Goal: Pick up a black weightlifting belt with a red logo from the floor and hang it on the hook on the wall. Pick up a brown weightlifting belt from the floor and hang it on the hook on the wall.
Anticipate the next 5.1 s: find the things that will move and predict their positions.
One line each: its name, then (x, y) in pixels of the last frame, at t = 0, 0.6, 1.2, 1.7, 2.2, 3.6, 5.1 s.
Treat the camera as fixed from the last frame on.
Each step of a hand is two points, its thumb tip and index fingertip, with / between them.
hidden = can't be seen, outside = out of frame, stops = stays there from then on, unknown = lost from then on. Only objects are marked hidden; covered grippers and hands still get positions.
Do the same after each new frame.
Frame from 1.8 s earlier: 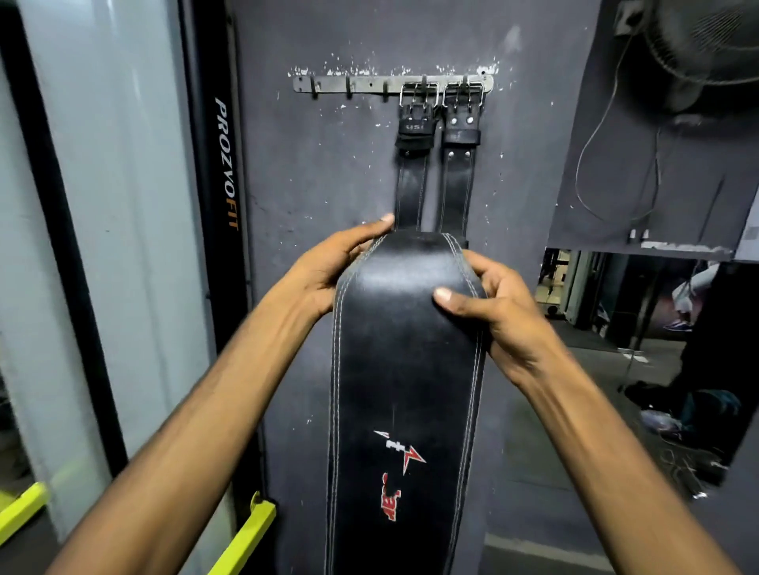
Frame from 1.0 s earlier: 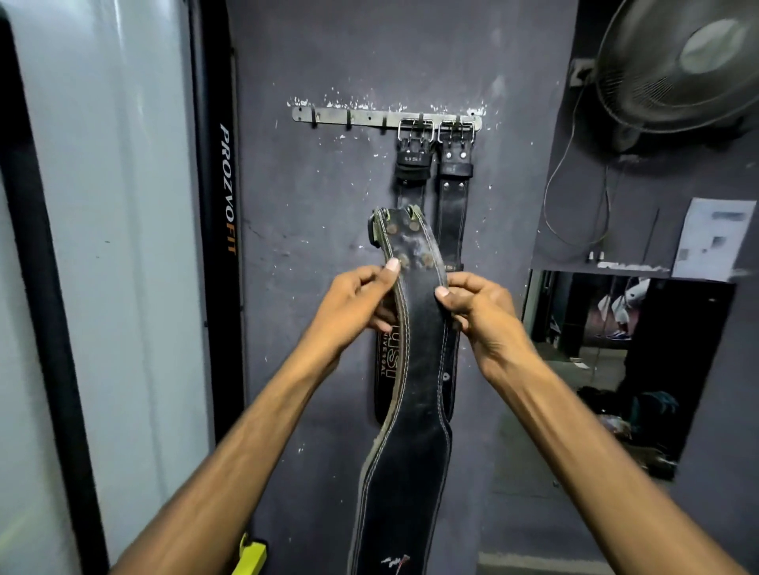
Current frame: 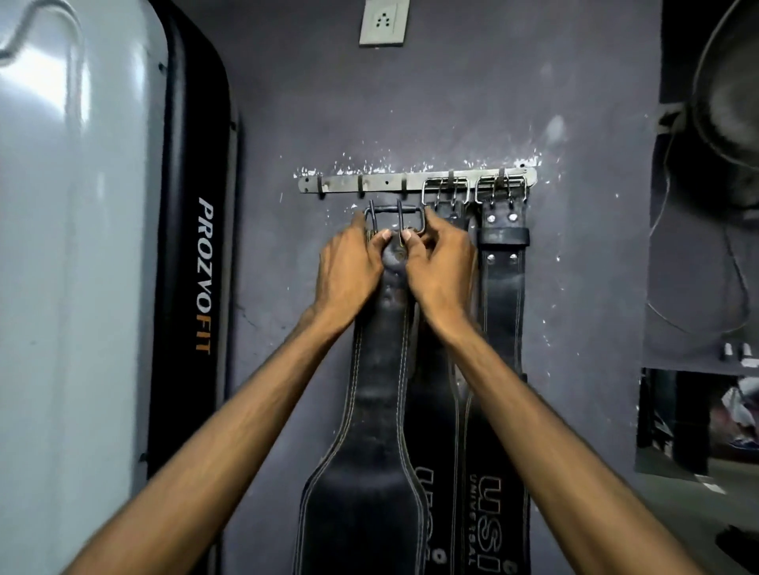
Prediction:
black weightlifting belt with red logo: (365, 504) (376, 417) (377, 475) stops
left hand: (382, 226)/(364, 215) (390, 196)/(377, 187) (376, 340)/(369, 295) outside outside outside unknown
right hand: (407, 230)/(422, 205) (420, 197)/(419, 188) (393, 305)/(399, 271) outside unknown

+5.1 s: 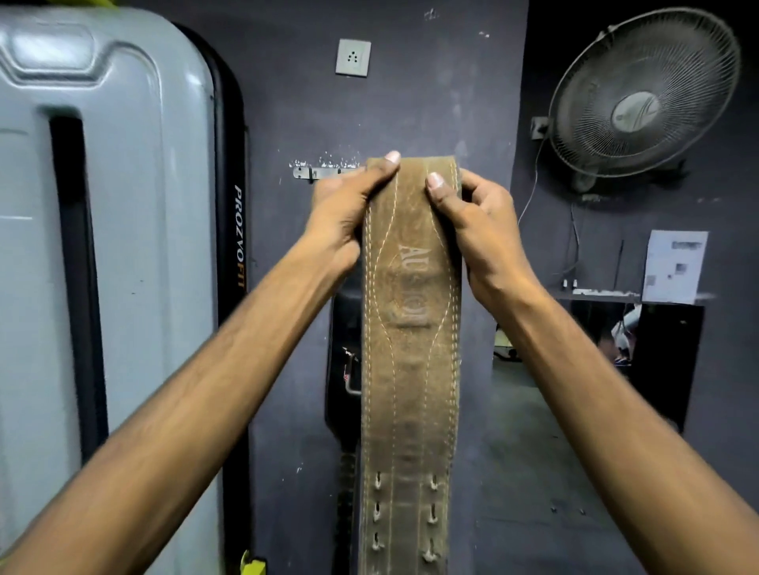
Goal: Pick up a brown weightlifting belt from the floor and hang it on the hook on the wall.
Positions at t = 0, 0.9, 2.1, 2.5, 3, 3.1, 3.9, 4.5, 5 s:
brown weightlifting belt: (410, 308) (374, 382) (344, 350) (353, 315) (348, 290) (344, 294) (339, 346) stops
left hand: (402, 164)/(406, 177) (358, 227)/(371, 268) (318, 227)/(323, 240) (326, 194)/(317, 185) (324, 176)/(324, 185) (324, 177)/(323, 187) (319, 261)/(309, 239) (312, 421)/(309, 399) outside
right hand: (430, 181)/(418, 185) (398, 236)/(397, 240) (345, 235)/(343, 240) (346, 200)/(362, 183) (343, 175)/(358, 168) (344, 177)/(360, 168) (339, 249)/(361, 234) (341, 397)/(347, 383) outside

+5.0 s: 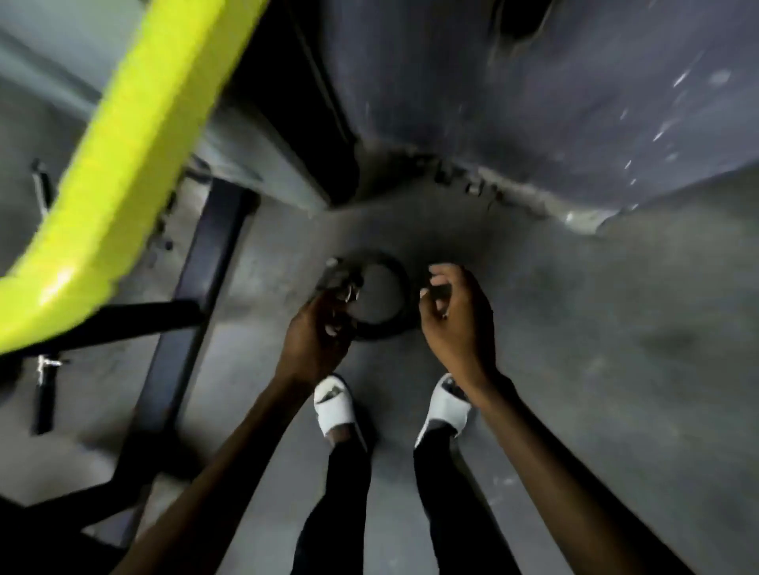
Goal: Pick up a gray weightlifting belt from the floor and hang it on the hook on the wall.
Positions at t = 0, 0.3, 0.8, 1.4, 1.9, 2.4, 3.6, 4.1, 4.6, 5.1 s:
gray weightlifting belt: (370, 294) (370, 294) (356, 304) (366, 395) hidden hidden hidden hidden hidden hidden
left hand: (347, 328)/(346, 298) (362, 350)/(358, 335) (361, 344)/(363, 346) (362, 419)/(363, 405) unknown
right hand: (427, 292)/(432, 271) (394, 337)/(391, 324) (388, 320)/(384, 317) (396, 336)/(401, 322) unknown

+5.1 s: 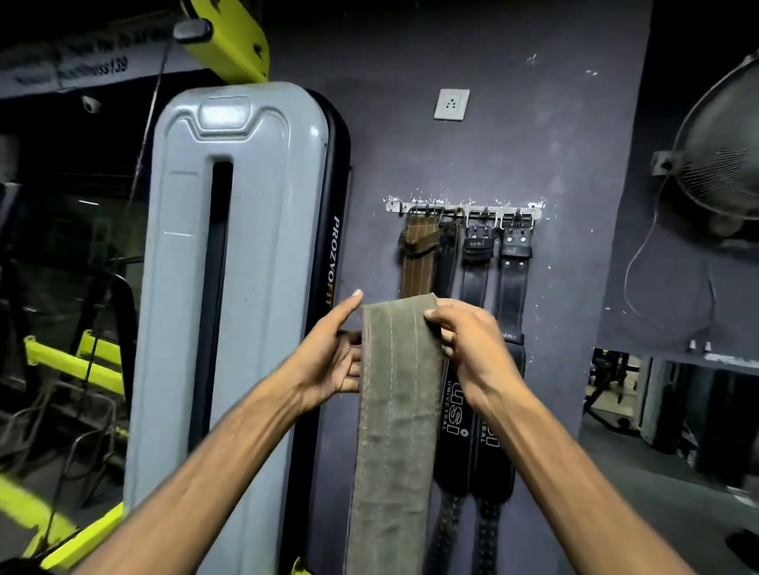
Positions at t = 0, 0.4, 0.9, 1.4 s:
gray weightlifting belt: (394, 445) (359, 388) (358, 322) (382, 309)
left hand: (369, 295)/(396, 337) (361, 301)/(364, 305) (367, 241)/(362, 237) (387, 213)/(379, 203)
right hand: (426, 318)/(416, 312) (395, 306)/(389, 311) (390, 243)/(396, 235) (403, 212)/(410, 213)

